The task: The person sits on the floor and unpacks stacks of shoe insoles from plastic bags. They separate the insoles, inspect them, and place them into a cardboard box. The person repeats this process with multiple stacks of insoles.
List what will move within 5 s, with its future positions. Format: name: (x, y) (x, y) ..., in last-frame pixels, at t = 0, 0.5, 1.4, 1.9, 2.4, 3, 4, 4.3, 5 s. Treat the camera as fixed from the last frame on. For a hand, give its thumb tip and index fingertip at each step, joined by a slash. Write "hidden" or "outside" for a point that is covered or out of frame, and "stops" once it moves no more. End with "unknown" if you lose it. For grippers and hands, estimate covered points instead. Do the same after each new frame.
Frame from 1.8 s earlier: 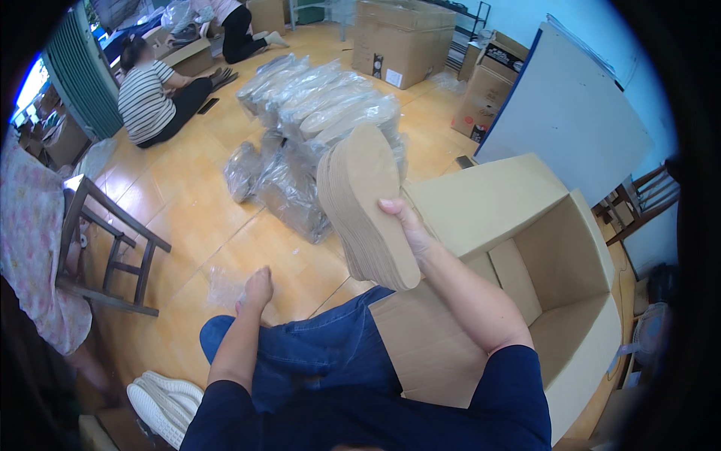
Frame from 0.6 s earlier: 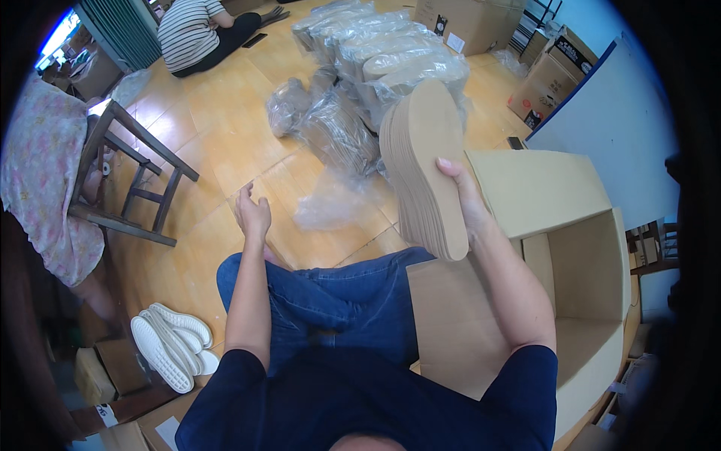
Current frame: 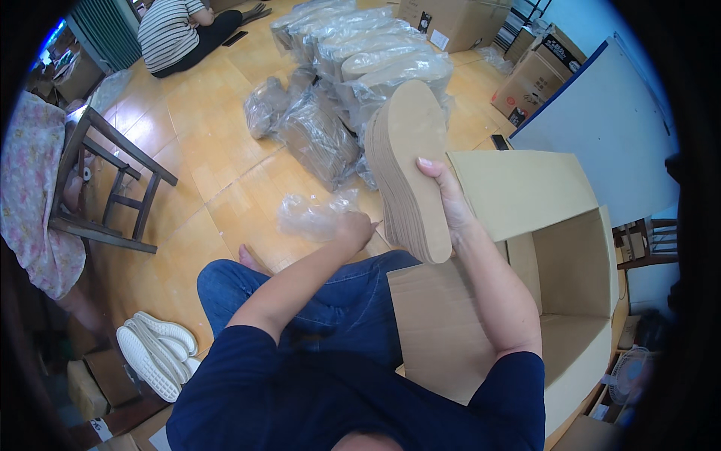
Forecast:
stack of tan insoles: (410, 171) (373, 202) (350, 224) (359, 204) (367, 197) (339, 180) (351, 150) (337, 164) (339, 149)
clear plastic bag: (315, 214) (302, 215) (281, 149) (325, 125) (333, 131) (323, 126) (331, 76) (322, 94) (368, 162)
left hand: (371, 228)/(360, 227) (282, 212)/(291, 191) (300, 229)/(328, 199) (277, 155)/(301, 147) (336, 210)/(323, 166) (316, 192)/(342, 172) (377, 186)/(315, 125) (308, 164)/(304, 123) (352, 203)/(332, 155)
right hand: (423, 154)/(394, 168) (375, 206)/(359, 194) (347, 229)/(368, 193) (358, 215)/(362, 175) (363, 214)/(382, 159) (346, 246)/(379, 163) (353, 244)/(372, 161) (353, 254)/(366, 161) (361, 257)/(359, 182)

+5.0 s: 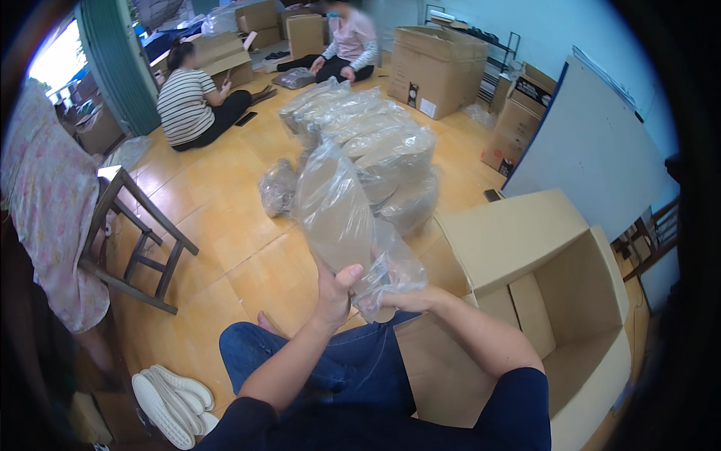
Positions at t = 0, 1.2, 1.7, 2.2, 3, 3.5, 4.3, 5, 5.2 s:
stack of tan insoles: (341, 223) (573, 266) (477, 311) hidden hidden hidden hidden hidden hidden
clear plastic bag: (349, 228) (570, 270) (475, 313) hidden hidden hidden hidden hidden hidden
stack of tan insoles: (397, 156) (397, 156) (397, 156) (394, 155) (389, 155) (310, 329) (354, 324) (370, 333) (338, 326)
clear plastic bag: (397, 152) (397, 152) (397, 152) (393, 151) (388, 149) (307, 324) (353, 329) (370, 333) (338, 326)
left hand: (353, 265)/(337, 228) (536, 275)/(544, 212) (486, 287)/(503, 267) (495, 295)/(505, 274) (365, 130)/(363, 139) (287, 258)/(294, 268) (318, 301)/(314, 320) (366, 300)/(362, 315) (400, 315)/(389, 331)
right hand: (364, 309)/(360, 250) (613, 238)/(597, 203) (493, 297)/(480, 305) (463, 298)/(443, 296) (438, 245)/(449, 218) (347, 319)/(341, 299) (364, 293)/(370, 296) (362, 309)/(360, 314) (365, 316)/(363, 318)

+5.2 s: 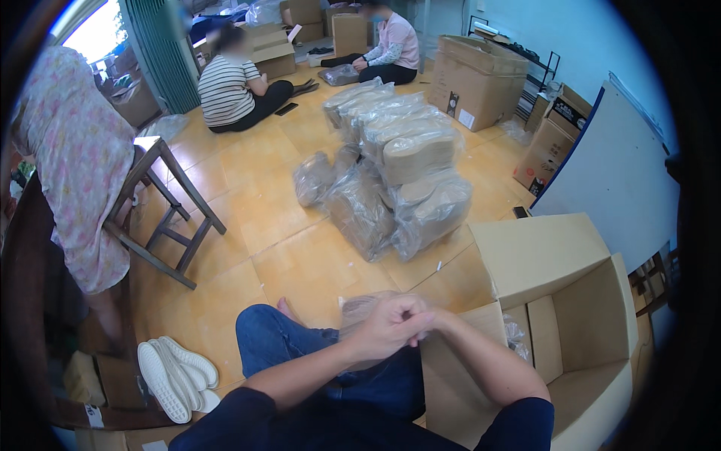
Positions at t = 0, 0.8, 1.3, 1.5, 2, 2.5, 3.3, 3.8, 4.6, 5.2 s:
stack of tan insoles: (365, 316) (390, 292) (427, 261) (421, 279) (381, 360) (393, 325) (420, 295) (373, 302) (410, 303) (404, 293)
clear plastic bag: (365, 316) (392, 283) (427, 273) (420, 287) (390, 365) (396, 331) (427, 301) (345, 273) (210, 279) (276, 289)
left hand: (427, 312)/(414, 327) (427, 220)/(415, 233) (502, 310)/(481, 317) (510, 318)/(487, 323) (489, 347)/(470, 352) (498, 377)/(480, 376) (360, 257)/(391, 248) (287, 210)/(296, 212) (254, 252)/(254, 253) (276, 300)/(271, 283)
right hand: (389, 312)/(386, 313) (394, 274)/(379, 286) (441, 247)/(411, 244) (426, 259)/(397, 254) (366, 345)/(351, 323) (413, 310)/(404, 287) (413, 313)/(411, 280) (380, 320)/(386, 279) (397, 289)/(423, 270) (394, 283)/(416, 268)

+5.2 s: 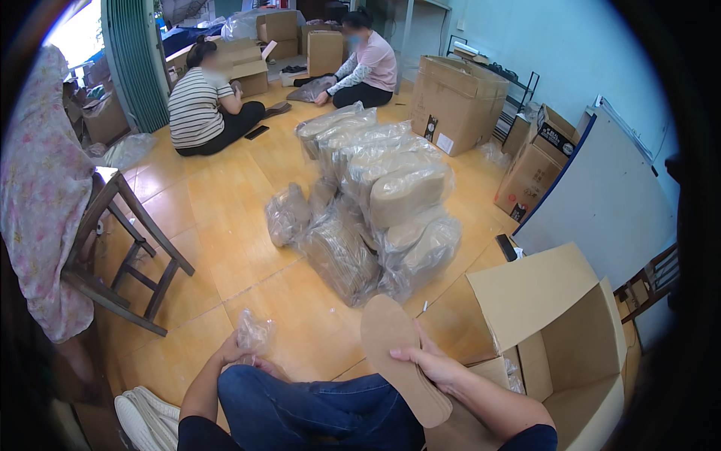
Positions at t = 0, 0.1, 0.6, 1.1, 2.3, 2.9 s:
stack of tan insoles: (403, 359) (403, 362) (401, 363) (396, 340) (323, 330) (335, 332)
clear plastic bag: (252, 336) (254, 338) (266, 356) stops
left hand: (253, 348)/(246, 328) (255, 355)/(255, 343) (260, 350)/(268, 367) (363, 355)/(380, 321) (339, 327)/(298, 305) (345, 342)/(309, 301)
right hand: (393, 351)/(409, 323) (391, 353)/(411, 326) (390, 356)/(407, 326) (388, 358)/(437, 299) (337, 324)/(347, 311) (342, 330)/(352, 318)

